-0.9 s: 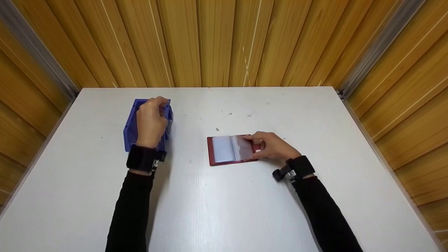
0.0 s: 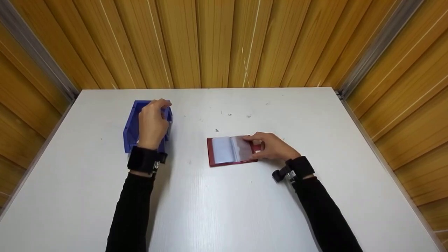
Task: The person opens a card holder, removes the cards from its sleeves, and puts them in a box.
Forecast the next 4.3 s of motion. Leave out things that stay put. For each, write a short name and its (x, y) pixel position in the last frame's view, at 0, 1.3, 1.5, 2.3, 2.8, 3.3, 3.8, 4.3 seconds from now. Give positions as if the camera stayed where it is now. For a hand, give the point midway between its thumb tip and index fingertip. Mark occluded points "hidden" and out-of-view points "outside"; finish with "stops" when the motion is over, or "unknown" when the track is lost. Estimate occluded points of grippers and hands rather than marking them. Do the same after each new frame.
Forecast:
left hand: (168, 112) (170, 113) (170, 113) (170, 114) (171, 114) (176, 116) (216, 146) (222, 158)

